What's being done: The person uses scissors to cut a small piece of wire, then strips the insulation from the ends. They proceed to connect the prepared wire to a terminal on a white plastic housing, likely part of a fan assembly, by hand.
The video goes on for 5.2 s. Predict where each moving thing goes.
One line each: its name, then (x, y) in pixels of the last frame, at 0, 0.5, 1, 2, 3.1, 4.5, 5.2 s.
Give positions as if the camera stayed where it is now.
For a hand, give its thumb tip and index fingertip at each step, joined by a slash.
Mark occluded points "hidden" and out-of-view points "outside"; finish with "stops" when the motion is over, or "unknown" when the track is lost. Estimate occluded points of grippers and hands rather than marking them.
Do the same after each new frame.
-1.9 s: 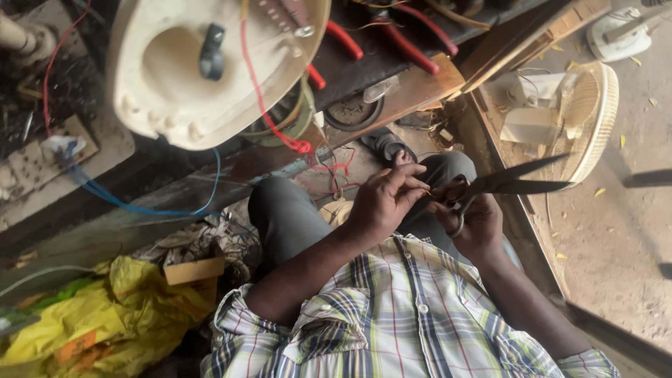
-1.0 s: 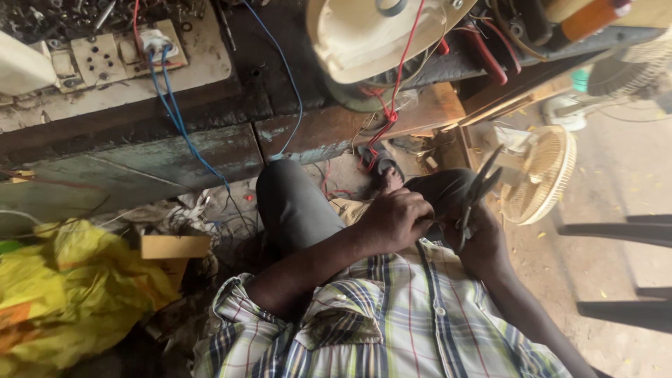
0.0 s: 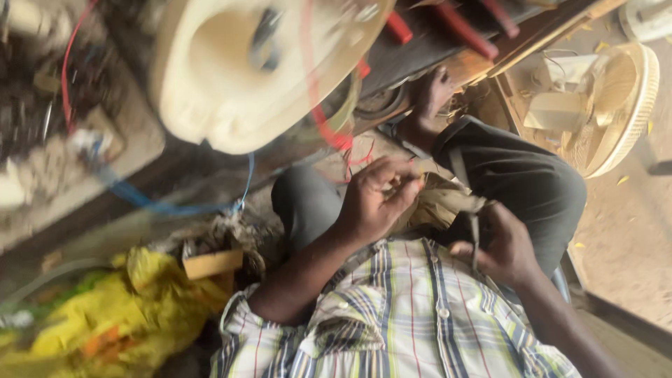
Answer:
metal scissors: (470, 202) (448, 210) (439, 210) (437, 207) (482, 162) (441, 205) (436, 208)
short yellow wire: (422, 176) (437, 196) (431, 193) (430, 189) (432, 219) (433, 192) (428, 192)
left hand: (417, 185)/(416, 177) (434, 211)/(436, 198) (431, 207)/(431, 201) (427, 205)/(429, 200) (425, 223)/(422, 214) (429, 202)/(427, 194) (424, 203)/(424, 197)
right hand: (451, 251)/(470, 212) (438, 255)/(462, 213) (444, 228)/(464, 222) (450, 222)/(465, 223) (447, 212)/(449, 200) (446, 230)/(464, 220) (443, 227)/(460, 224)

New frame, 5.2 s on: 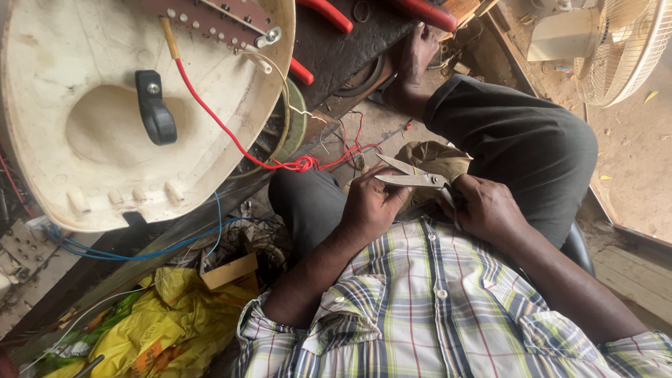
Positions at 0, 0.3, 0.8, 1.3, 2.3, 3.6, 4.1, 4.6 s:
metal scissors: (432, 181) (431, 180) (449, 170) outside hidden hidden hidden hidden
short yellow wire: (413, 172) (412, 169) (397, 161) hidden hidden hidden (410, 198) (396, 196)
left hand: (410, 184)/(410, 178) (410, 184)/(410, 175) (394, 177)/(393, 173) (388, 192)/(387, 187) (375, 206)/(378, 205) (415, 210)/(413, 204) (409, 203)/(411, 194) (393, 203)/(394, 193)
right hand: (441, 200)/(459, 194) (440, 200)/(459, 196) (435, 216)/(458, 184) (430, 17)/outside (453, 160)/(447, 159) (451, 214)/(449, 202) (463, 143)/(468, 131) (398, 3)/outside

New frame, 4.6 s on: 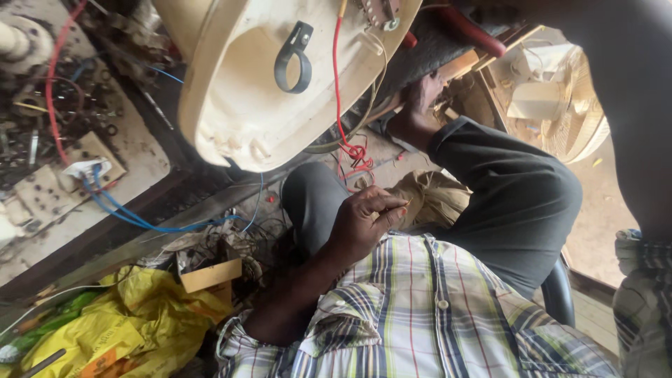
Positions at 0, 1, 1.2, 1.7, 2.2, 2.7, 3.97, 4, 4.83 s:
metal scissors: hidden (453, 197) (449, 200) (446, 205) (444, 204) (443, 204) (456, 6) stops
short yellow wire: (405, 207) (435, 218) (432, 219) (434, 220) (432, 220) (430, 221) (418, 217) (417, 218) (391, 212)
left hand: (402, 213)/(404, 204) (435, 201)/(439, 194) (432, 204)/(434, 199) (436, 207)/(436, 203) (435, 205)/(435, 200) (433, 208)/(434, 202) (414, 211)/(416, 204) (415, 213)/(418, 206) (389, 200)/(391, 194)
right hand: (438, 36)/(448, 26) (440, 243)/(468, 207) (438, 246)/(472, 218) (449, 225)/(465, 213) (449, 227)/(465, 217) (441, 223)/(467, 222) (433, 214)/(427, 199) (434, 214)/(429, 199) (496, 135)/(503, 119)

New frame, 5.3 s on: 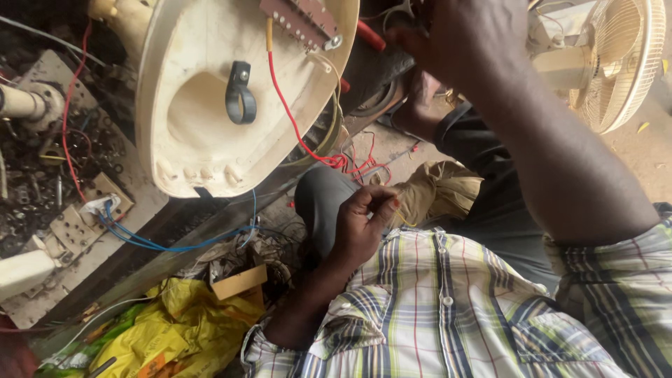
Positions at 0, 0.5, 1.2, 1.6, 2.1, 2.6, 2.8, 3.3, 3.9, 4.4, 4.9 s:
metal scissors: (401, 13) (444, 110) (484, 200) (439, 197) (439, 199) (437, 201) (436, 203) (435, 205) (434, 205) (431, 202) (478, 173)
short yellow wire: (402, 213) (406, 207) (411, 187) (412, 188) (417, 192) (418, 192) (418, 193) (417, 195) (415, 195) (416, 190) (391, 186)
left hand: (397, 205)/(394, 198) (392, 202)/(391, 198) (398, 188)/(390, 168) (411, 196)/(403, 185) (417, 200)/(416, 194) (416, 204)/(414, 197) (416, 205)/(415, 198) (415, 207)/(415, 198) (413, 207)/(415, 198) (413, 206)/(414, 200) (390, 192)/(390, 189)

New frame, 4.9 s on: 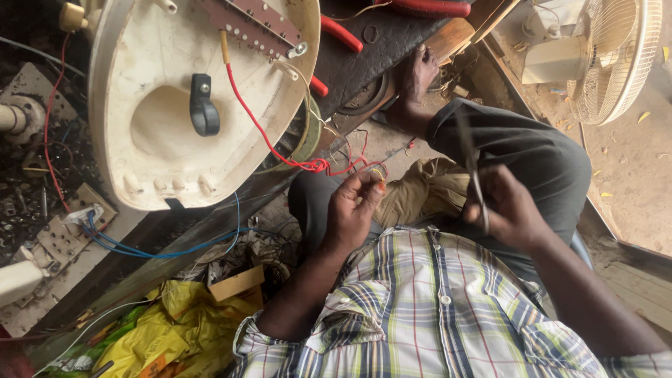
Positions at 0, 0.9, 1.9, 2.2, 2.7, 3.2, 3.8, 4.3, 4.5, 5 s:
metal scissors: (471, 168) (392, 37) hidden hidden hidden hidden hidden hidden hidden hidden
short yellow wire: (383, 183) (407, 219) (388, 231) (379, 214) (388, 193) (403, 201) (425, 212) (428, 207) (426, 209) (424, 214)
left hand: (382, 189)/(383, 186) (408, 223)/(417, 220) (386, 225)/(393, 222) (381, 206)/(388, 200) (395, 202)/(388, 178) (421, 213)/(428, 191) (420, 211)/(418, 205) (416, 212)/(419, 210) stops
right hand: (462, 213)/(473, 182) (425, 230)/(405, 214) (483, 175)/(479, 168) (468, 186)/(464, 177) (459, 200)/(452, 191) (437, 219)/(435, 203) (430, 218)/(433, 205) (429, 216)/(428, 208) stops

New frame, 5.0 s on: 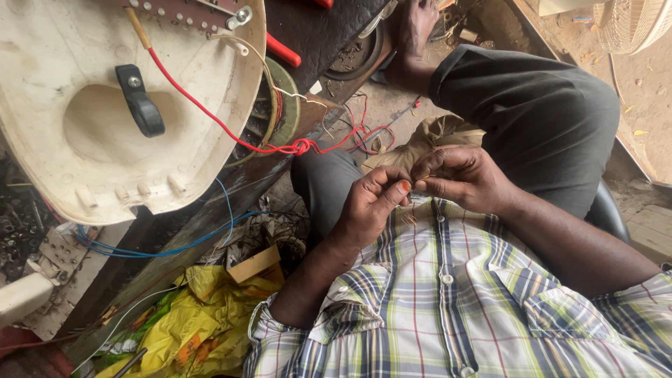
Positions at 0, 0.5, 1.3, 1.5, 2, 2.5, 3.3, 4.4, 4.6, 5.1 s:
short yellow wire: (416, 184) (414, 185) (411, 192) (412, 192) (412, 193) (408, 193) (406, 194) stops
left hand: (404, 187)/(410, 185) (402, 186)/(409, 183) (408, 194)/(408, 188) (407, 195)/(408, 188) (408, 194)/(408, 188) (403, 194)/(405, 190) (403, 193)/(402, 190) stops
right hand: (423, 186)/(419, 182) (423, 187)/(418, 180) (437, 173)/(441, 160) (435, 174)/(441, 168) (430, 167)/(440, 161) (445, 186)/(439, 187) (433, 169)/(440, 169) (439, 168)/(435, 170) (447, 181)/(441, 182) (438, 171)/(439, 170)

